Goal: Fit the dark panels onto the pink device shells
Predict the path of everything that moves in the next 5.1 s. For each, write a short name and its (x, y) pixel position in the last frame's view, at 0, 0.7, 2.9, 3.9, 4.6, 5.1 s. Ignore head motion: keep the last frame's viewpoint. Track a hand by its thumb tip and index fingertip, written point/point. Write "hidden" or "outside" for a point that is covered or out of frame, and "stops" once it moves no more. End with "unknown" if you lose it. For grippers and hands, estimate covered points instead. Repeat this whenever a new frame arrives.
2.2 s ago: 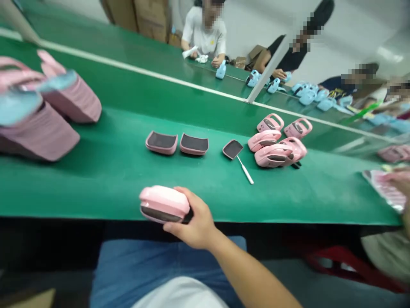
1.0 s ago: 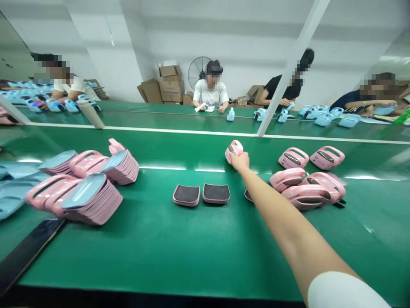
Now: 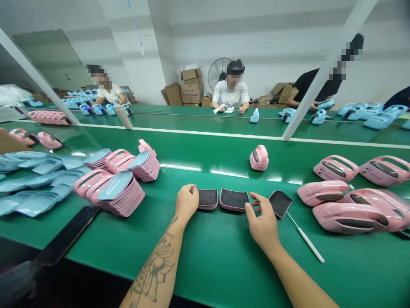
pink device shell with handle: (145, 146) (145, 146) (171, 145) (208, 245) (232, 209) (232, 211)
stack of pink-rimmed dark panels: (207, 199) (216, 200) (208, 199) stops
left hand: (194, 188)/(197, 187) (215, 205)/(215, 207) (173, 137)/(172, 133) (213, 290)/(207, 223) (245, 242)/(226, 195) (244, 242)/(229, 199)
right hand: (248, 203)/(250, 194) (254, 203)/(252, 197) (271, 201)/(243, 199) (277, 207)/(245, 204) (242, 238)/(249, 197) (238, 244)/(247, 198)

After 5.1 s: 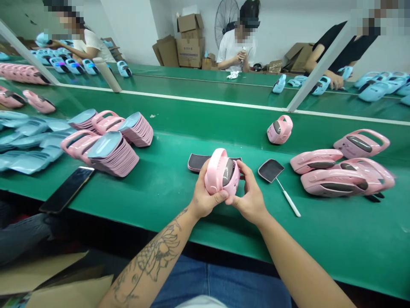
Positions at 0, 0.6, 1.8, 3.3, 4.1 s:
pink device shell with handle: (222, 175) (218, 175) (209, 191) (205, 200) (202, 202)
left hand: (229, 196)/(219, 161) (226, 190)/(216, 159) (210, 192)/(211, 175) (198, 186)/(209, 188) (189, 191)/(206, 188)
right hand: (224, 199)/(237, 161) (221, 201)/(233, 162) (213, 219)/(216, 182) (212, 214)/(205, 190) (221, 198)/(205, 215)

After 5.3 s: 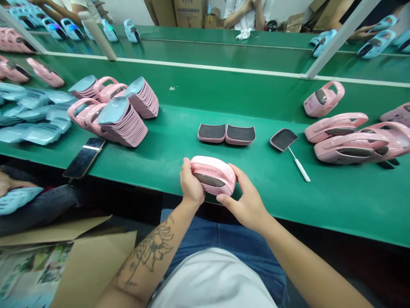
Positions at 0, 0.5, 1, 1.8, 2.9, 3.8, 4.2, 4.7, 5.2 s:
pink device shell with handle: (213, 175) (227, 171) hidden (266, 73) (324, 31) stops
stack of pink-rimmed dark panels: (211, 133) (211, 133) (211, 133) (211, 133) (212, 134) (244, 127) (242, 129) stops
left hand: (185, 157)/(203, 161) (194, 164)/(216, 164) (226, 136)/(240, 138) (255, 147)/(253, 153) (200, 126)/(200, 127) (228, 119)/(229, 118) (228, 121)/(229, 121) (231, 120)/(231, 114) (228, 120)/(231, 117)
right hand: (216, 194)/(227, 165) (224, 198)/(231, 170) (249, 169)/(254, 148) (262, 94)/(268, 93) (252, 134)/(253, 130) (259, 129)/(251, 130) (260, 128)/(251, 128) (254, 136)/(254, 125) (254, 136)/(255, 126)

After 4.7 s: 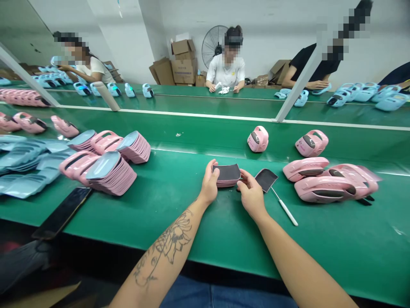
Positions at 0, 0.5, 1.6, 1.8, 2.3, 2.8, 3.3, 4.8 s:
left hand: (216, 168)/(216, 160) (212, 167)/(216, 163) (207, 167)/(213, 168) (206, 167)/(213, 168) (206, 169)/(207, 168) (208, 171)/(210, 171) stops

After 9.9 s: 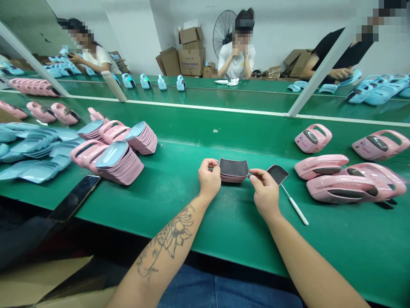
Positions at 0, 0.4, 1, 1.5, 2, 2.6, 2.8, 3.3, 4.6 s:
single dark panel: (278, 174) (278, 174) (275, 177) (280, 171) (276, 172) (270, 173) (267, 174) (261, 178) (267, 171)
right hand: (251, 175)/(250, 171) (257, 173)/(256, 167) (282, 183)/(283, 185) (255, 179)/(252, 175) (262, 176)/(257, 171) (263, 170)/(262, 166) (261, 172)/(260, 167) (263, 173)/(260, 167) (258, 177)/(257, 177)

